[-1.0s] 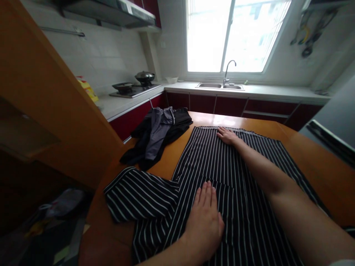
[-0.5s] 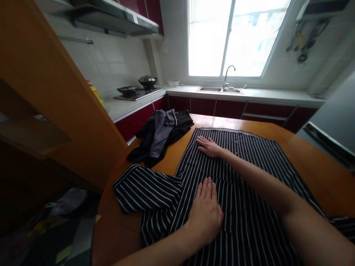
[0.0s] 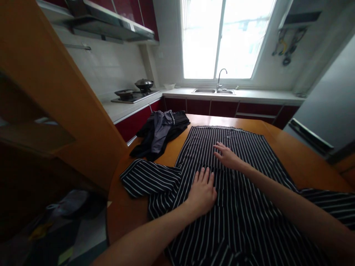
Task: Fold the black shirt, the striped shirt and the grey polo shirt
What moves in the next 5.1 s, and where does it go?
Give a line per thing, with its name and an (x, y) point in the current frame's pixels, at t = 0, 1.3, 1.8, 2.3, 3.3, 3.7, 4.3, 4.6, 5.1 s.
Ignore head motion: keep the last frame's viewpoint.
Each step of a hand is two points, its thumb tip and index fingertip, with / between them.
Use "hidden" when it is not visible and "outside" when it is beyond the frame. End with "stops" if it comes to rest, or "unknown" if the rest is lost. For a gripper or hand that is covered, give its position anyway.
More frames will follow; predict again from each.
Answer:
black and white striped shirt: (229, 186) (229, 186) (229, 186) (229, 186) (227, 192) (229, 193) (242, 205) (239, 201) (239, 202)
left hand: (217, 188)/(214, 174) (220, 192)/(221, 179) (220, 193)/(218, 176) (220, 193)/(218, 176) (130, 175)/(126, 175) (128, 177)/(126, 177) (211, 176)/(219, 167) (225, 200)/(236, 188) (195, 166)/(200, 162)
right hand: (214, 153)/(212, 146) (228, 192)/(227, 177) (226, 190)/(223, 175) (224, 194)/(221, 179) (224, 195)/(221, 181) (224, 195)/(221, 181) (235, 183)/(225, 174) (233, 183)/(224, 176) (237, 182)/(226, 179)

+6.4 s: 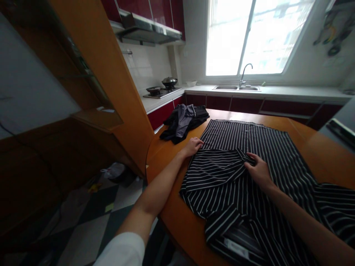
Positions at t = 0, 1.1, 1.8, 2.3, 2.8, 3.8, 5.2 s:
left hand: (201, 144)/(203, 144) (200, 147)/(197, 149) (219, 177)/(224, 164) (197, 191)/(207, 176) (181, 187)/(187, 190) (209, 160)/(209, 151) (209, 155)/(209, 147)
right hand: (245, 160)/(246, 151) (246, 160)/(247, 151) (241, 161)/(238, 152) (231, 167)/(229, 158) (231, 167)/(230, 158) (234, 165)/(234, 157) (235, 165)/(234, 157)

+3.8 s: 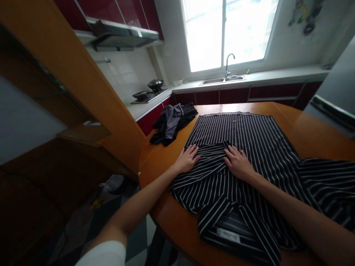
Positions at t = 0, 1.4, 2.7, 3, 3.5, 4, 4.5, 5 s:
left hand: (200, 157)/(199, 148) (200, 152)/(199, 144) (188, 145)/(187, 147) (188, 146)/(187, 148) (187, 147)/(186, 148) (187, 145)/(186, 148) (189, 142)/(185, 144) (189, 145)/(186, 145)

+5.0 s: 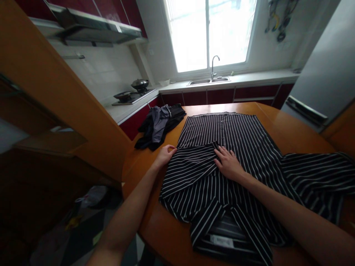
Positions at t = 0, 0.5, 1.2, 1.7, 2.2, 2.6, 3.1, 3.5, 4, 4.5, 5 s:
left hand: (179, 149)/(175, 149) (173, 169)/(165, 157) (170, 173)/(170, 162) (182, 174)/(181, 159) (183, 134)/(183, 134) (182, 134)/(182, 136) (189, 133)/(190, 130) (212, 157)/(212, 146) (214, 155)/(215, 146) (212, 151)/(216, 145) (212, 152)/(217, 146)

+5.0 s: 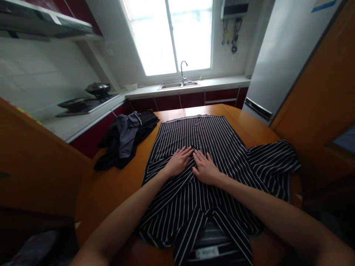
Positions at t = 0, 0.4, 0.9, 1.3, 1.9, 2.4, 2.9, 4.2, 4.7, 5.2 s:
left hand: (190, 158)/(194, 151) (191, 158)/(196, 150) (197, 163)/(200, 153) (197, 162)/(200, 152) (197, 162)/(200, 152) (197, 162)/(200, 153) (196, 163)/(200, 153) (200, 149)/(198, 150) (216, 140)/(215, 138) (202, 148)/(199, 144)
right hand: (193, 168)/(193, 154) (193, 167)/(193, 154) (241, 137)/(241, 131) (297, 161)/(304, 160) (270, 148)/(275, 136) (224, 179)/(214, 161) (231, 161)/(227, 149) (242, 141)/(236, 140) (238, 141)/(235, 143) (235, 147)/(236, 146)

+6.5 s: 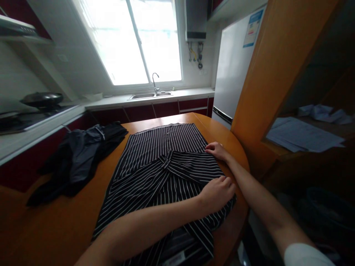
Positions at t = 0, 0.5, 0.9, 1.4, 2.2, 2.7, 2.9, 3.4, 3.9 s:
left hand: (230, 193)/(229, 193) (201, 168)/(204, 166) (183, 167)/(183, 157) (177, 165)/(182, 157) (176, 164)/(179, 156) (176, 164)/(178, 155) unknown
right hand: (205, 150)/(205, 150) (207, 151)/(206, 150) (211, 147)/(207, 148) (190, 171)/(192, 158) (194, 153)/(201, 144) (198, 153)/(205, 146) (204, 150)/(213, 144) (199, 182)/(205, 167) (218, 162)/(218, 152)

